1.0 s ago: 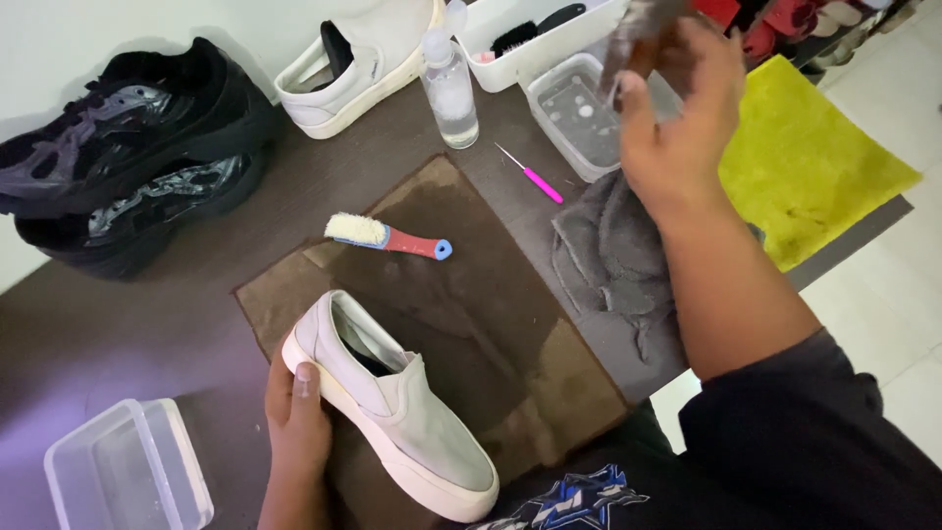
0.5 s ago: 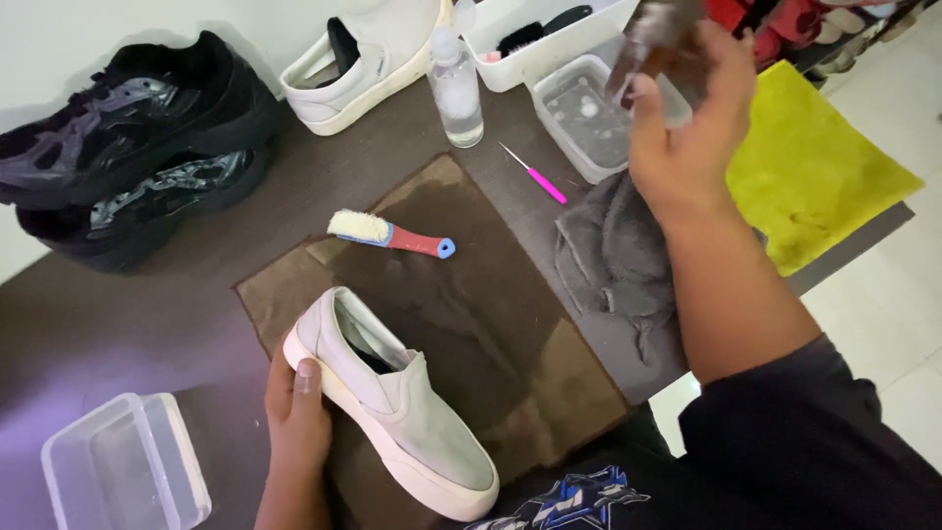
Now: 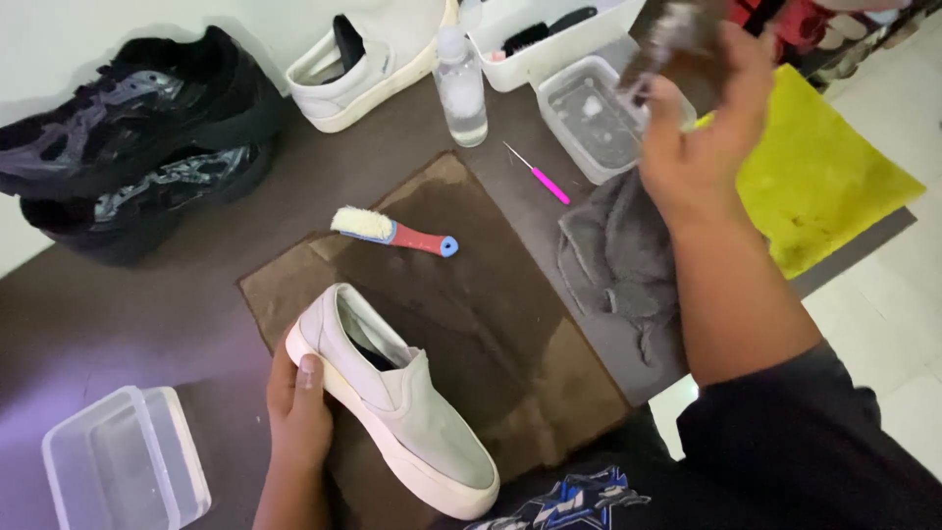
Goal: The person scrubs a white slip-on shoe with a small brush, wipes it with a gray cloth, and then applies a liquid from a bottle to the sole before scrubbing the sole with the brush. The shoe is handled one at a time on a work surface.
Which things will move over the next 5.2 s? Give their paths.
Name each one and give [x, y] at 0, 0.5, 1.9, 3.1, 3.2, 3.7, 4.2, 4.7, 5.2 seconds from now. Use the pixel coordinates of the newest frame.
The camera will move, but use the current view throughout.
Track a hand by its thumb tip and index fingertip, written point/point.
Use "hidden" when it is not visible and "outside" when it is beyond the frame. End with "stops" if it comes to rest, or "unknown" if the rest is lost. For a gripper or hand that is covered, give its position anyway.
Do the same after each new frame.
white slip-on shoe: [395, 402] [394, 402] [392, 402] [371, 377] [375, 373] [378, 388] [384, 390] [387, 381] [377, 385]
brown wooden scrub brush: [677, 52] [686, 53] [654, 51] [418, 293] [420, 284] [394, 330] [402, 357] [415, 292] [401, 349]
left hand: [313, 356]/[318, 314] [313, 358]/[317, 315] [312, 354]/[311, 312] [368, 294]/[392, 246] [373, 293]/[395, 244] [384, 296]/[410, 271] [392, 295]/[412, 266] [385, 292]/[409, 271] [383, 289]/[407, 271]
right hand: [666, 89]/[726, 38] [662, 87]/[721, 34] [646, 88]/[694, 40] [447, 294]/[415, 279] [451, 279]/[412, 273] [409, 384]/[381, 312] [414, 408]/[388, 336] [406, 343]/[406, 274] [400, 385]/[389, 342]

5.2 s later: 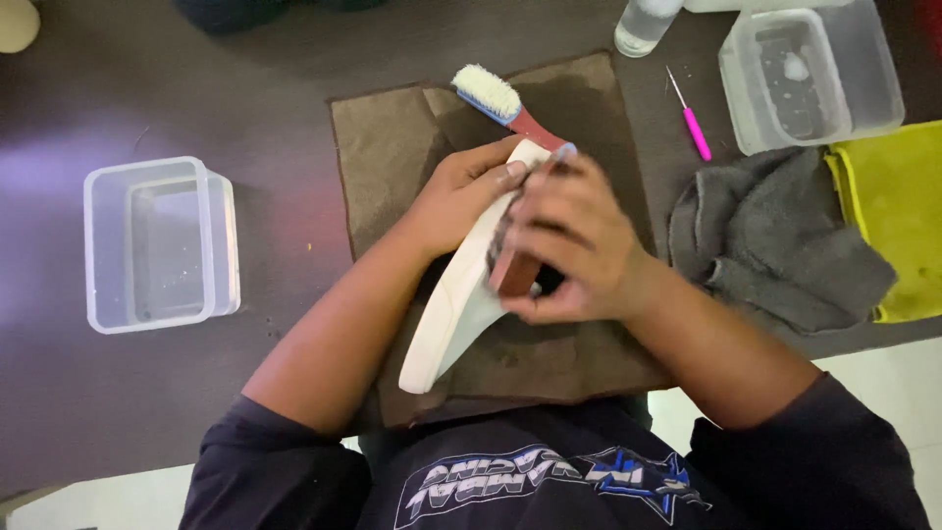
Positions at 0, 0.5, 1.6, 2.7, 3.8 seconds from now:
brown wooden scrub brush: [527, 236] [578, 173] [565, 176] [524, 225] [528, 214]
right hand: [505, 277]/[521, 221] [534, 225]/[565, 171] [514, 245]/[539, 198] [502, 285]/[521, 230] [505, 273]/[519, 233]

